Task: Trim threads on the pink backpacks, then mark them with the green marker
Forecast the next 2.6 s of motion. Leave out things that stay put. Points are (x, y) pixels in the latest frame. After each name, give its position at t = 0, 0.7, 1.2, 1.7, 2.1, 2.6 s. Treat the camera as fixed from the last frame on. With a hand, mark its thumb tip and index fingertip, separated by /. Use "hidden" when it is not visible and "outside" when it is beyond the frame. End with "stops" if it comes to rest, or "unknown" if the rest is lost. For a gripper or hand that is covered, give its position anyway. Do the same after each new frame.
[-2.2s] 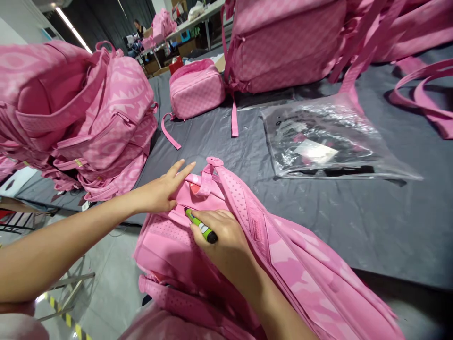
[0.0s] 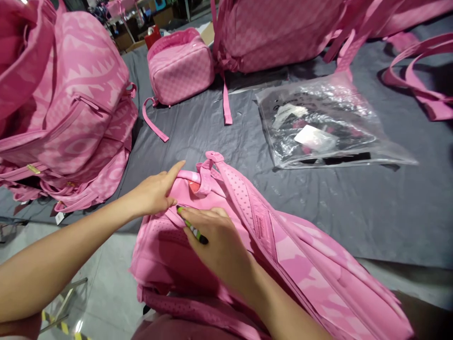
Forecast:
green marker: (193, 227) (196, 225) (203, 226) (190, 216) (185, 222) (192, 224)
right hand: (189, 226)/(177, 216) (190, 222)/(182, 214) (197, 225)/(190, 219) (195, 219)/(189, 232) (188, 222)/(179, 226) (188, 220)/(183, 219)

